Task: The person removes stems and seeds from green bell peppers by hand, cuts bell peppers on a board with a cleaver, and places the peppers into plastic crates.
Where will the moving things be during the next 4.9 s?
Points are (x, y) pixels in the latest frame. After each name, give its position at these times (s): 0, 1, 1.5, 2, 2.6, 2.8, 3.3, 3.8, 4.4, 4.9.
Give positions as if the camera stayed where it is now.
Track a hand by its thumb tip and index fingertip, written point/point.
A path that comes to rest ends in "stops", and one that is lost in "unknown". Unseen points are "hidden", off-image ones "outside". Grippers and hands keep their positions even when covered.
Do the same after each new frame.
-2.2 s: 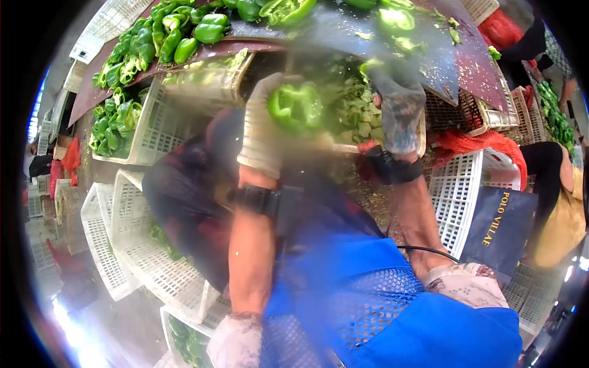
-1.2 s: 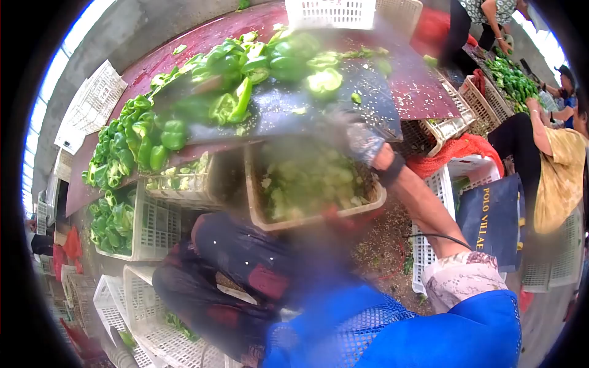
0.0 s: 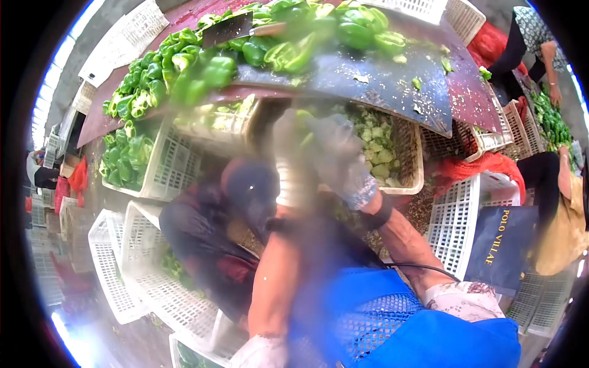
green bell pepper half: (304, 124) (307, 121) (301, 133) (330, 99) (116, 261) hidden hidden hidden hidden hidden
green bell pepper half: (219, 72) (219, 72) (219, 72) (219, 72) (219, 72) (219, 72) (206, 75) (167, 137) (247, 145) (281, 147)
left hand: (284, 115)/(308, 118) (290, 119)/(315, 108) (265, 117)/(303, 112) (347, 121)/(324, 107) (124, 258)/(123, 245) (195, 285)/(198, 279) (204, 297)/(205, 298) (139, 137)/(158, 118) (219, 122)/(234, 115) (261, 128)/(278, 126)
right hand: (306, 140)/(307, 124) (314, 149)/(314, 133) (345, 139)/(350, 116) (384, 112)/(381, 106) (209, 184)/(200, 152) (242, 128)/(235, 115) (211, 76)/(206, 62) (186, 129)/(179, 119) (261, 172)/(252, 150) (301, 151)/(302, 137)

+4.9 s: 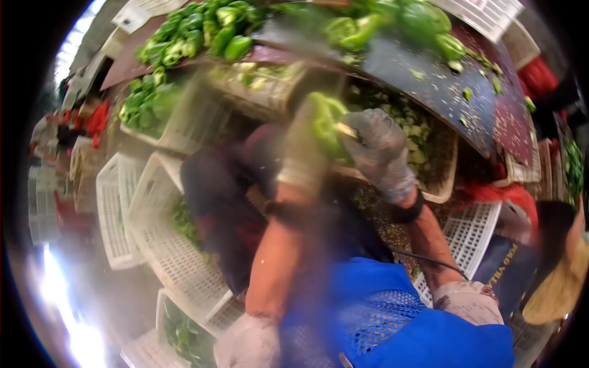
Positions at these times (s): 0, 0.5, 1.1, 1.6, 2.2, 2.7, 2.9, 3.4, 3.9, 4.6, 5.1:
green bell pepper half: (327, 124) (338, 123) (128, 200) hidden hidden hidden hidden hidden hidden hidden hidden
green bell pepper half: (352, 32) (352, 32) (347, 33) (351, 68) (347, 136) (348, 135) (352, 130) (361, 111) (132, 222) hidden hidden
left hand: (310, 100)/(330, 102) (336, 106)/(339, 91) (122, 177)/(106, 170) (355, 70)/(341, 48) (320, 92)/(362, 108) (339, 101)/(358, 106) (344, 104)/(357, 104) (356, 119)/(355, 93) (112, 193)/(105, 185) (390, 53)/(387, 24) (384, 45)/(370, 21)
right hand: (350, 135)/(354, 120) (347, 136)/(352, 127) (376, 47)/(372, 35) (359, 104)/(367, 86) (365, 173)/(349, 142) (362, 167)/(362, 153) (372, 154)/(374, 142) (349, 155)/(349, 150) (433, 72)/(437, 62) (411, 1)/outside outside

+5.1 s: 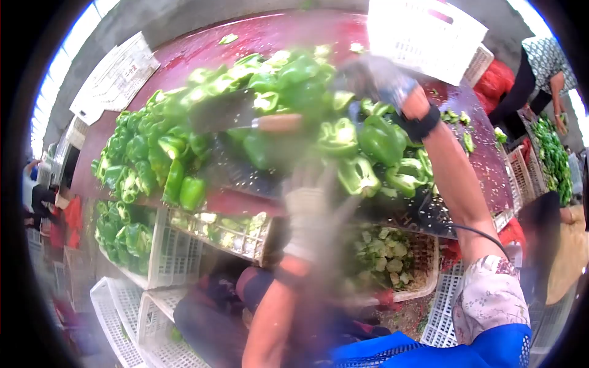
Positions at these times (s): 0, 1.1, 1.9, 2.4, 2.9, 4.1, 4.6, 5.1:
cleaver with wooden handle: (233, 113) (179, 99) (196, 106) stops
long green bell pepper half: (359, 175) (359, 175) (359, 175) (359, 175) (359, 175) (362, 230) (331, 322) (313, 318)
dark green bell pepper: hidden (264, 148) (264, 148) (264, 148) (262, 132) (255, 169) stops
left hand: (352, 191)/(331, 158) (180, 109)/(180, 110) (293, 225)/(296, 216) (237, 167)/(234, 158) (255, 109)/(254, 100) (263, 204)/(257, 184) (326, 327)/(326, 295) (285, 337)/(306, 326)
right hand: (335, 88)/(336, 84) (313, 114)/(310, 97) (385, 133)/(392, 105) (450, 223)/(459, 210) (452, 222)/(458, 209) (379, 248)/(377, 230) (344, 336)/(337, 327) (361, 334)/(361, 331)

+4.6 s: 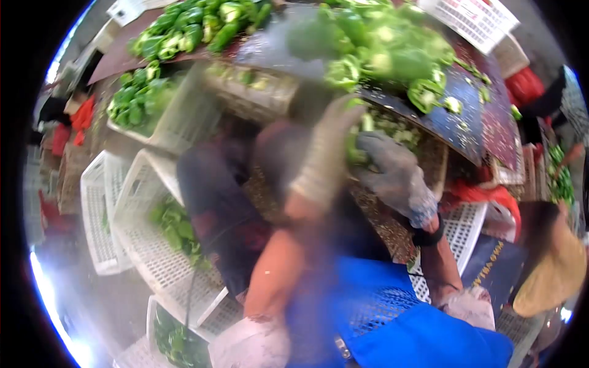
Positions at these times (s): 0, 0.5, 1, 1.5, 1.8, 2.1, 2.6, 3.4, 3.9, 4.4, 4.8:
long green bell pepper half: (357, 133) (339, 126) (308, 121) (128, 221) hidden hidden hidden hidden hidden hidden hidden
green bell pepper piece with core: hidden hidden hidden (181, 177) (180, 155) (180, 131) (184, 87) (283, 92) (365, 111) (361, 122) (358, 130)
left hand: (362, 108)/(360, 97) (318, 105)/(343, 101) (316, 132)/(297, 93) (113, 189)/(104, 176) (206, 148)/(207, 149) (222, 175)/(216, 171) (195, 101)/(180, 72) (326, 131)/(333, 78) (373, 97)/(384, 98) (374, 112)/(380, 106) (378, 115)/(385, 106)
right hand: (364, 164)/(363, 141) (392, 133)/(397, 112) (314, 179)/(321, 162) (256, 107)/(244, 87) (275, 118)/(266, 99) (300, 125)/(292, 106) (214, 92)/(212, 84) (279, 161)/(292, 135) (365, 137)/(354, 116) (367, 149)/(362, 136) (365, 152)/(362, 135)

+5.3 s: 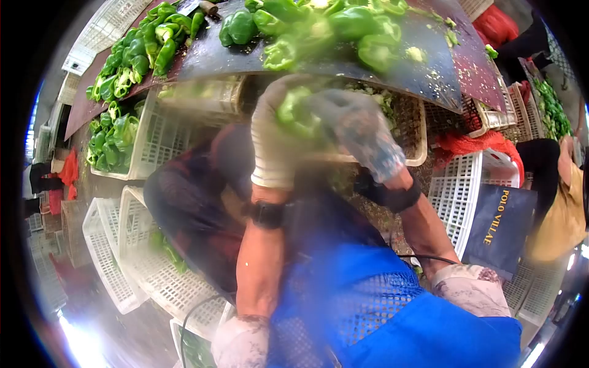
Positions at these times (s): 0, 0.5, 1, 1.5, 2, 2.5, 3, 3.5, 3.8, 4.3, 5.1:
green bell pepper piece with core: (299, 112) (278, 102) (311, 142) (120, 302) hidden hidden hidden hidden hidden hidden hidden
green bell pepper half: (377, 52) (377, 52) (377, 52) (377, 52) (299, 92) (295, 111) (313, 114) (298, 111) (302, 107) (277, 123) hidden
green bell pepper half: hidden hidden hidden hidden hidden hidden hidden (382, 39) (382, 39) (382, 39) (305, 68)
left hand: (288, 90)/(303, 79) (278, 83)/(280, 70) (326, 122)/(321, 90) (72, 256)/(67, 243) (325, 76)/(339, 61) (314, 115)/(318, 95) (317, 97)/(323, 93) (274, 98)/(295, 86) (285, 98)/(313, 75) (265, 105)/(255, 81) (310, 75)/(287, 47)
right hand: (315, 107)/(313, 105) (351, 85)/(347, 70) (320, 122)/(320, 108) (389, 58)/(388, 49) (334, 86)/(345, 68) (334, 134)/(343, 119) (324, 143)/(322, 129) (365, 97)/(373, 76) (314, 127)/(321, 121) (338, 155)/(329, 151) (325, 110)/(335, 75)

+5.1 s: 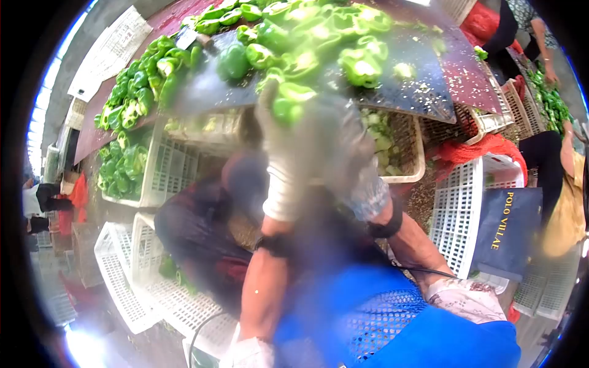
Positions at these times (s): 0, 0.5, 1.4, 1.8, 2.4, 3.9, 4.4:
green bell pepper half: (293, 101) (291, 142) (293, 143) (294, 148) (296, 148) (279, 127) (305, 150)
left hand: (294, 112)/(274, 85) (264, 132)/(289, 126) (308, 147)/(292, 112) (276, 137)/(289, 117) (278, 139)/(291, 120) (260, 137)/(292, 117) (308, 144)/(306, 122)
right hand: (311, 142)/(317, 109) (311, 169)/(295, 135) (316, 166)/(310, 156) (322, 165)/(316, 158) (314, 174)/(307, 155) (299, 158)/(303, 147) (318, 153)/(315, 130)

